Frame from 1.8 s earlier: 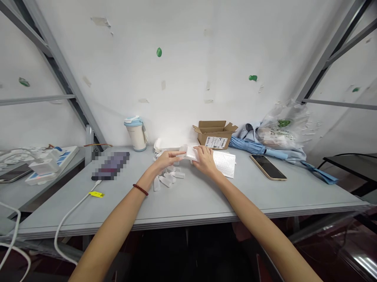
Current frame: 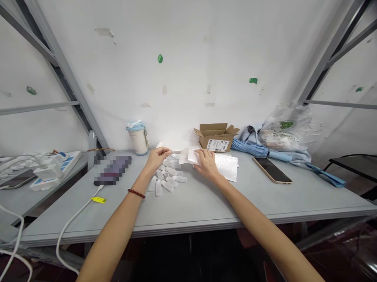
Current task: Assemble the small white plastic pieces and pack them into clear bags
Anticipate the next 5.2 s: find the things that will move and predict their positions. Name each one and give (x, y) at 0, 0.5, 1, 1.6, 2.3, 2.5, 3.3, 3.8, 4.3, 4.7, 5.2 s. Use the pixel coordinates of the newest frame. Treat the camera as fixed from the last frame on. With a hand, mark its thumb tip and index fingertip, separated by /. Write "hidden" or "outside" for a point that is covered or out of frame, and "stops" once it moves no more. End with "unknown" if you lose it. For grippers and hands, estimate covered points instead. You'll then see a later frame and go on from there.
small white plastic piece: hidden hidden hidden hidden hidden hidden hidden hidden (160, 161) (159, 150) (174, 154)
left hand: (173, 152)/(172, 153) (174, 151)/(172, 152) (177, 153)/(174, 154) (177, 155)/(177, 155) (182, 160)/(185, 161) (158, 149)/(157, 149) (155, 161)/(157, 160) (158, 162)/(157, 162) (159, 164)/(157, 163) (159, 159)/(155, 160) (168, 156)/(166, 159)

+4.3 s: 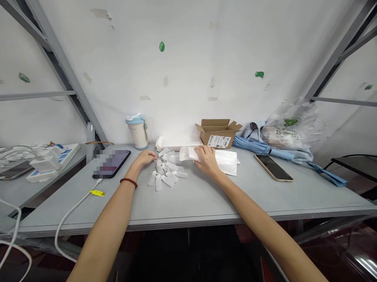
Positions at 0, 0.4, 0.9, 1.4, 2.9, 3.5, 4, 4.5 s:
white padded mailer bag: (214, 160) (215, 160) (215, 160) (213, 159) (204, 159) (199, 156) stops
small white plastic piece: (160, 155) (159, 145) (174, 148) (179, 153) hidden hidden hidden hidden
left hand: (159, 158)/(157, 157) (159, 153)/(155, 154) (168, 150)/(166, 153) (174, 153)/(173, 157) (181, 156)/(181, 157) (183, 159)/(179, 158) (184, 162)/(178, 158) (185, 155)/(181, 153)
right hand: (197, 159)/(194, 150) (197, 159)/(195, 150) (198, 159)/(195, 150) (195, 160)/(192, 151) (194, 160)/(187, 149) stops

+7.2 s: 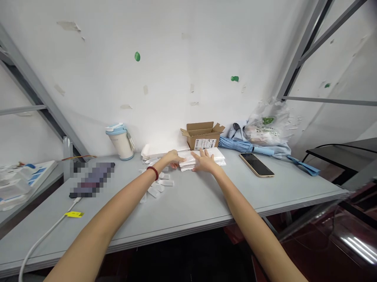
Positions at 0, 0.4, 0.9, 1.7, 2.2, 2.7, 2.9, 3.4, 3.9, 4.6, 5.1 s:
white padded mailer bag: hidden (173, 149) (170, 147) (180, 146) (175, 153) (195, 166) (197, 164) (202, 165) stops
small white plastic piece: hidden hidden hidden hidden hidden hidden hidden hidden (146, 163) (169, 158) hidden
left hand: (187, 162)/(180, 162) (168, 153)/(168, 152) (165, 148)/(167, 148) (174, 161)/(182, 156) (152, 152)/(151, 145) (171, 166)/(172, 163) (165, 158)/(164, 161) (143, 162)/(145, 162) (143, 165)/(144, 166) (162, 158)/(165, 157) (147, 165)/(147, 165)
right hand: (193, 170)/(191, 152) (196, 166)/(191, 152) (196, 163)/(190, 152) (188, 157)/(185, 146) (188, 162)/(177, 152) (172, 175)/(174, 152) (175, 171)/(175, 151) (181, 163)/(180, 153) (181, 164)/(180, 153) (180, 165)/(179, 155) (182, 163)/(181, 154)

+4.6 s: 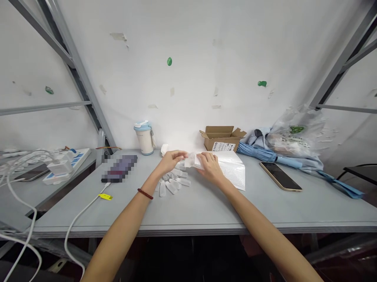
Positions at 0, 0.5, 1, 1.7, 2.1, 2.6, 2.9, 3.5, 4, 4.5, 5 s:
small white plastic piece: hidden (168, 161) (170, 159) (186, 156) hidden hidden hidden hidden hidden hidden hidden
small white plastic piece: hidden hidden hidden hidden hidden (172, 165) (172, 165) (190, 159) stops
left hand: (182, 156)/(185, 156) (166, 162)/(166, 162) (167, 156)/(167, 158) (184, 156)/(184, 157) (194, 163)/(195, 164) (168, 168)/(168, 165) (168, 168)/(167, 165) (184, 157)/(186, 155) (188, 158)/(190, 156) (185, 155)/(187, 158) (187, 158)/(191, 158)

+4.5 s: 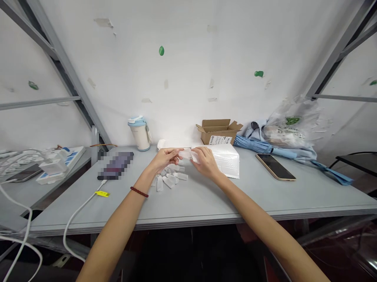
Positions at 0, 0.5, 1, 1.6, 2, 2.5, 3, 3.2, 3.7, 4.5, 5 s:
white padded mailer bag: (215, 162) (216, 163) (215, 164) (211, 163) (200, 162) (201, 158) (198, 161) (199, 161) (203, 157) (205, 155) (208, 154)
left hand: (181, 150)/(184, 152) (183, 152)/(187, 153) (190, 156)/(188, 158) (192, 165)/(188, 163) (186, 160)/(183, 158) (185, 162)/(185, 156) (186, 160)/(184, 158) (187, 158)/(186, 155) (184, 153)/(183, 154) (184, 152)/(183, 155) (181, 148)/(181, 157)
right hand: (193, 159)/(190, 151) (192, 158)/(190, 151) (187, 163)/(188, 155) (186, 166)/(185, 154) (186, 167)/(185, 152) (195, 161)/(192, 149) (191, 163)/(183, 153) (188, 163)/(182, 151) (198, 157)/(189, 148) (194, 157)/(188, 153) (197, 156)/(190, 152)

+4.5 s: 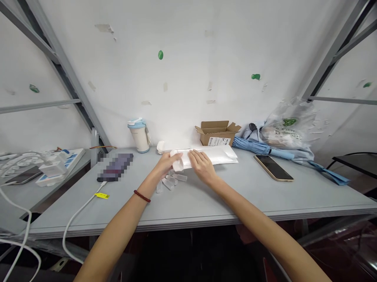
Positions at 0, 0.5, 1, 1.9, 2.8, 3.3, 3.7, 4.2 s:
white padded mailer bag: (204, 157) (207, 155) (210, 152) (219, 168) (222, 171) (222, 170) (222, 170) (220, 173)
left hand: (183, 153)/(182, 156) (180, 150)/(180, 158) (184, 159)/(190, 154) (195, 164)/(196, 165) (195, 175)/(198, 168) (207, 182)/(207, 177) (209, 181)/(210, 177) (173, 149)/(176, 149)
right hand: (193, 158)/(187, 154) (196, 157)/(189, 153) (197, 155)/(192, 154) (199, 155)/(197, 159) (199, 163)/(194, 160) (197, 162)/(195, 160) (199, 158)/(198, 158) (206, 154)/(205, 153)

